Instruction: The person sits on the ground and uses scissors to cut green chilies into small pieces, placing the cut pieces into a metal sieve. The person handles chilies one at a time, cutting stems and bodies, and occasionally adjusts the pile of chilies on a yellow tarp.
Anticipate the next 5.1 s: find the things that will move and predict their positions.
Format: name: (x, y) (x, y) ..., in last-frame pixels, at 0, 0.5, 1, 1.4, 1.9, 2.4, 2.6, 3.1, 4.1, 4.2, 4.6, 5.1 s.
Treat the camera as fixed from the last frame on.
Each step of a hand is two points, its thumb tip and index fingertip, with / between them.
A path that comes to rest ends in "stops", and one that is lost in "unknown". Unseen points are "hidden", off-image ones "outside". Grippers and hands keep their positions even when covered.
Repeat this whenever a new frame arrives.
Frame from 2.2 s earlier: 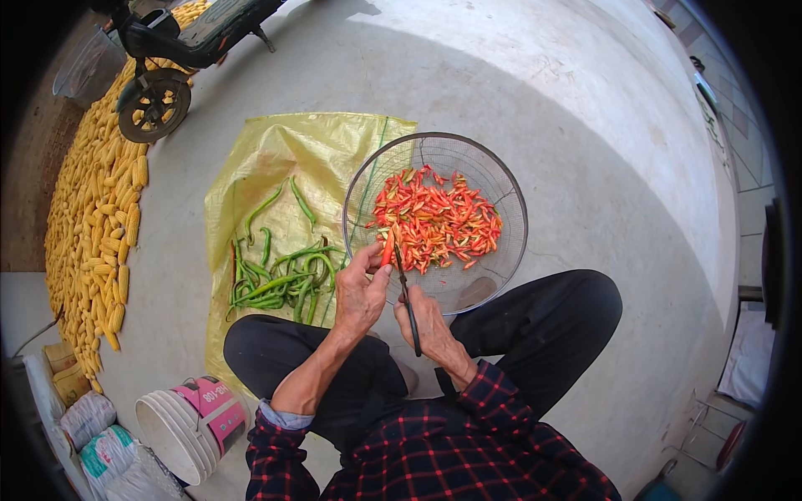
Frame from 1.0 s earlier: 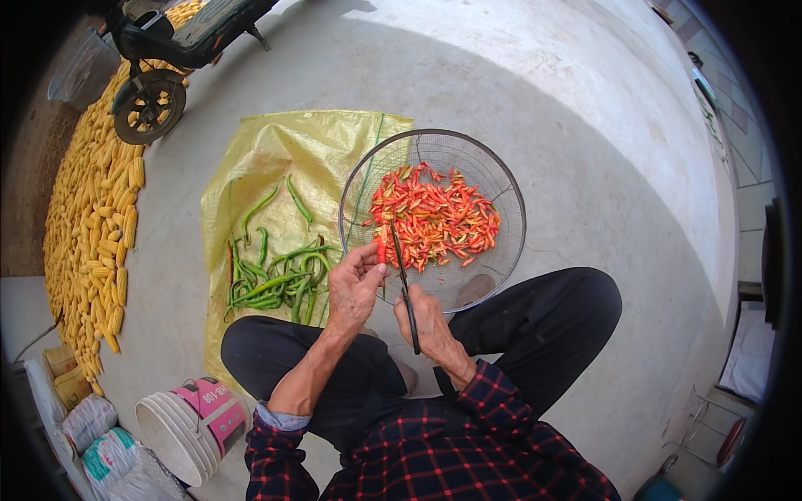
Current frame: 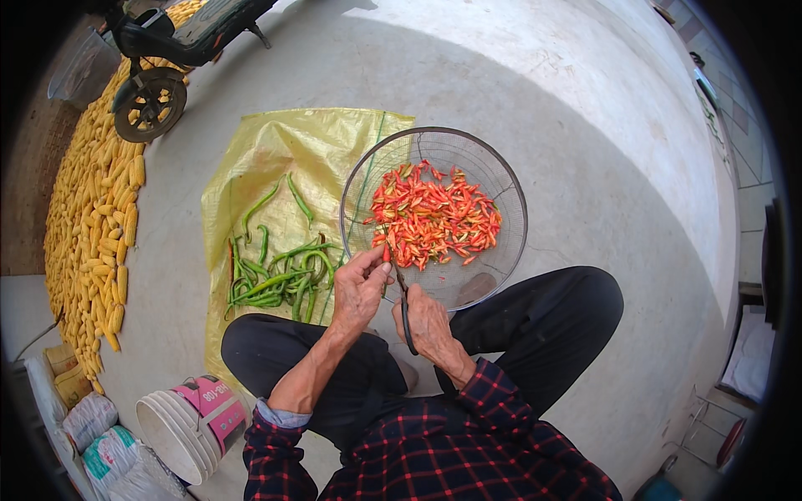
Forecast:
black scissors: (403, 293) (400, 291) (400, 290) (402, 288) (403, 292) (438, 269) (437, 271) (431, 271) (424, 270) (425, 274) (421, 286) (419, 290)
red chili: (386, 254) (382, 256) (381, 260) (381, 258) (378, 256) (198, 281) (219, 341) hidden hidden hidden hidden hidden
handful of green chilies: (288, 278) (288, 278) (288, 278) (288, 278) (288, 278) (288, 278) (288, 278) (288, 278) (294, 274) (286, 261) (258, 201) (266, 209)
left hand: (387, 266)/(387, 247) (384, 265)/(383, 248) (378, 262)/(379, 249) (377, 259)/(382, 250) (374, 261)/(379, 254) (208, 288)/(195, 281) (222, 344)/(216, 343) (276, 370)/(258, 367) (307, 273)/(304, 254) (298, 259)/(297, 246) (270, 194)/(266, 188) (312, 246)/(312, 242)
right hand: (398, 305)/(411, 303) (395, 305)/(410, 303) (395, 304)/(409, 302) (397, 305)/(410, 305) (401, 307)/(415, 307) (430, 274)/(424, 289) (430, 274)/(427, 289) (428, 278)/(430, 293) (420, 301)/(428, 308) (424, 299)/(432, 310) (416, 295)/(420, 311) (414, 310)/(419, 313)

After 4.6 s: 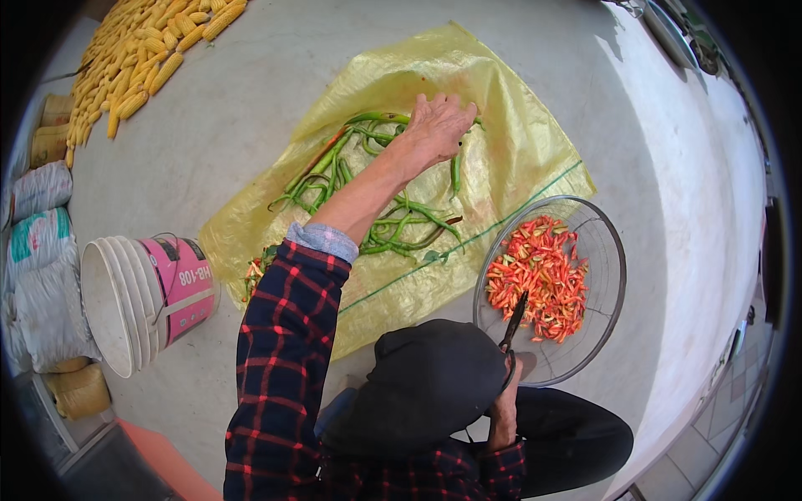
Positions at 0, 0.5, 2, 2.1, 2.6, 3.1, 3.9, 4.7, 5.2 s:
black scissors: (506, 344) (497, 342) (340, 340) (320, 353) (281, 366) (337, 302) (602, 343) (597, 348) (587, 345)
handful of green chilies: (424, 121) (409, 131) stops
thick wavy green chili: hidden hidden (214, 313) (215, 320) (237, 361) (268, 340) hidden hidden hidden
left hand: (455, 135)/(456, 126) (422, 206)/(426, 202) (219, 347)/(206, 346) (221, 355)/(207, 354) (244, 384)/(234, 383) (259, 357)/(258, 350) (383, 238)/(381, 233) (374, 187)/(371, 182) (373, 210)/(363, 210)
right hand: (498, 349)/(486, 362) (481, 356)/(480, 358) (350, 372)/(374, 357) (330, 382)/(352, 368) (293, 391)/(315, 382) (332, 351)/(362, 367) (600, 345)/(585, 360) (591, 356)/(575, 371) (582, 353)/(566, 369)

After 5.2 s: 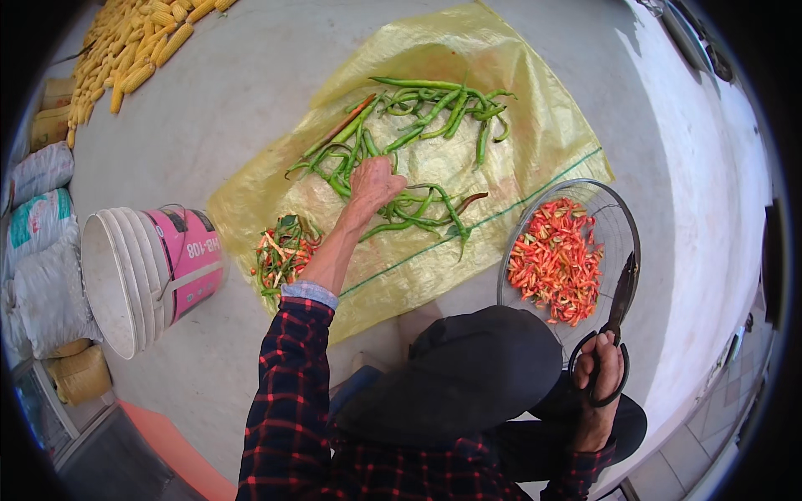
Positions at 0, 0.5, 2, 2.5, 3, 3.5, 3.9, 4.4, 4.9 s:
pointed green chili: (376, 192) (336, 214) (273, 288) stops
dark red and green chili: (466, 202) (466, 202) (466, 202) (475, 186) (507, 167) stops
cluster of thin curly green chilies: (424, 210) (424, 210) (429, 209) (438, 205) (488, 164) (485, 171) stops
thick straight green chili: (360, 195) (360, 195) (360, 195) (360, 195) (360, 195) (356, 203) (378, 211) (463, 141) (464, 162)
left hand: (398, 182)/(388, 182) (319, 233)/(317, 215) (396, 241)/(405, 216) (430, 223)/(436, 215) (455, 186)/(461, 163) (357, 211)/(360, 199) (369, 213)/(378, 195) (452, 185)/(466, 162) (371, 194)/(370, 186)
right hand: (606, 336)/(590, 352) (600, 330)/(585, 345) (604, 337)/(602, 347) (602, 351)/(607, 361) (604, 348)/(607, 357) (605, 353)/(610, 358) (602, 354)/(610, 357) (601, 352)/(607, 358) (598, 348)/(606, 357)

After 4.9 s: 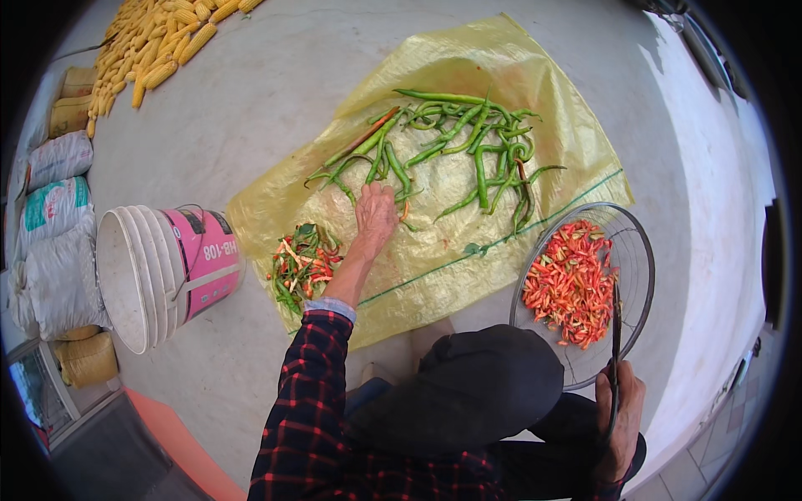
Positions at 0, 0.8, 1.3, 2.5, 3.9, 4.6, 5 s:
black scissors: (615, 358) (610, 359) (610, 358) (595, 334) (624, 310) (628, 356) (620, 358)
small curved green chili: (393, 200) (457, 189) stops
small orange chili scrap: (405, 214) (400, 216) (332, 214) hidden hidden hidden hidden
slender dark green chili: (340, 184) (340, 184) (340, 184) (401, 242) (348, 213) hidden hidden
long orange-red chili: (368, 132) (368, 132) (368, 132) (368, 132) (368, 132) (373, 134) (414, 126)
left hand: (389, 207)/(389, 199) (410, 242)/(411, 233) (359, 216)/(347, 211) (398, 266)/(393, 255) (352, 234)/(343, 228) (370, 173)/(365, 169) (426, 156)/(419, 156)
right hand: (603, 376)/(611, 385) (598, 373)/(608, 385) (599, 377)/(607, 384) (589, 351)/(598, 340) (620, 331)/(630, 333) (622, 369)/(633, 377) (614, 374)/(627, 378)

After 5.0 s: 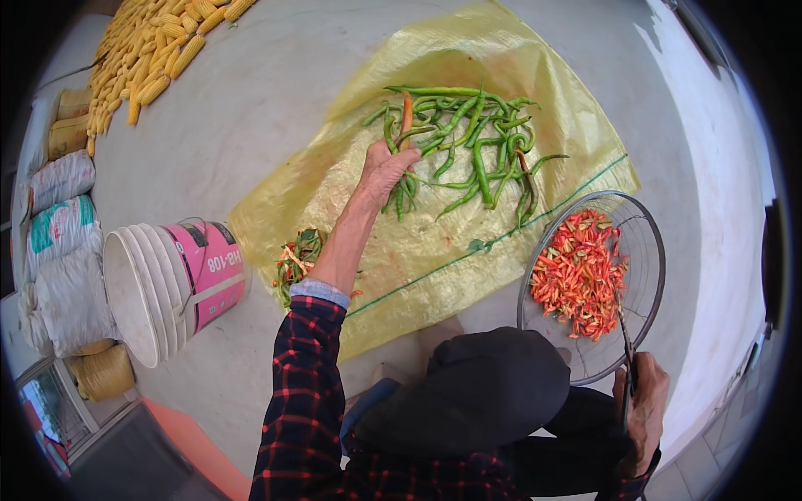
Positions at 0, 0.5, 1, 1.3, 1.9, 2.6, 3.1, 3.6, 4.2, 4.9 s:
black scissors: (629, 354) (623, 349) (616, 348) (616, 345) (615, 346) (608, 320) (370, 293) (388, 271) (612, 345) (625, 350)
long orange-red chili: (406, 123) (466, 134) (466, 134) (466, 134) (466, 134) (466, 134) (466, 134) (466, 134) (466, 134) (466, 111)
tapered light green chili: (399, 198) (391, 148) (398, 151) (427, 201) stops
slim straight green chili: hidden hidden hidden hidden (383, 197) (386, 231) (386, 231) (386, 231) (387, 226) hidden
plump green chili: (399, 168) (399, 168) (399, 168) (399, 168) (399, 168) (364, 208) (298, 290) (293, 285) (313, 271) (313, 271)
left hand: (420, 153)/(414, 154) (409, 182)/(384, 170) (417, 178)/(402, 178) (446, 230)/(437, 228) (417, 214)/(402, 212) (384, 230)/(378, 234) (329, 314)/(323, 314) (315, 301)/(312, 300) (404, 233)/(384, 231) (458, 125)/(452, 99)
right hand: (623, 372)/(636, 376) (618, 373)/(631, 375) (613, 374)/(626, 375) (615, 373)/(627, 375) (611, 371)/(626, 374) (611, 343)/(625, 340) (396, 310)/(416, 288) (411, 295)/(429, 269) (611, 371)/(617, 366) (623, 385)/(634, 378)

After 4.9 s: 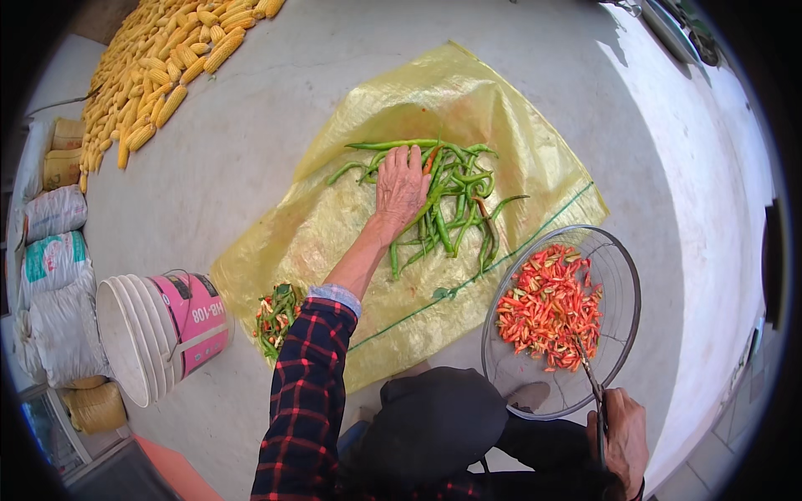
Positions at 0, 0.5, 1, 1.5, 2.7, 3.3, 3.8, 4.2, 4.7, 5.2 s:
black scissors: (595, 386) (591, 388) (588, 389) (589, 396) (590, 405) stops
long orange-red chili: (430, 163) (453, 187) (455, 196) (455, 196) (455, 196) (455, 196) (465, 183) (434, 179) (459, 188) (459, 188)
thin hooked green chili: (347, 169) (347, 169) (365, 191) (330, 296) (330, 296) (330, 296) (330, 296) (330, 296) (330, 296) hidden
pile of green chilies: (436, 198) (456, 213) (453, 217) (453, 217) (462, 215) (454, 215) (455, 211) (444, 209) (441, 206) (449, 210)
left hand: (425, 176)/(417, 151) (444, 209)/(434, 196) (352, 196)/(348, 193) (328, 248)/(320, 241) (437, 231)/(437, 201) (402, 212)/(397, 195) (455, 208)/(466, 188) (448, 202)/(456, 182) (507, 194)/(499, 186) (469, 179)/(465, 186)
right hand: (594, 419)/(606, 412) (592, 420)/(605, 410) (589, 422)/(601, 408) (590, 432)/(605, 415) (590, 437)/(605, 421) (592, 439)/(607, 421) (587, 439)/(604, 421) (591, 438)/(609, 421) stops

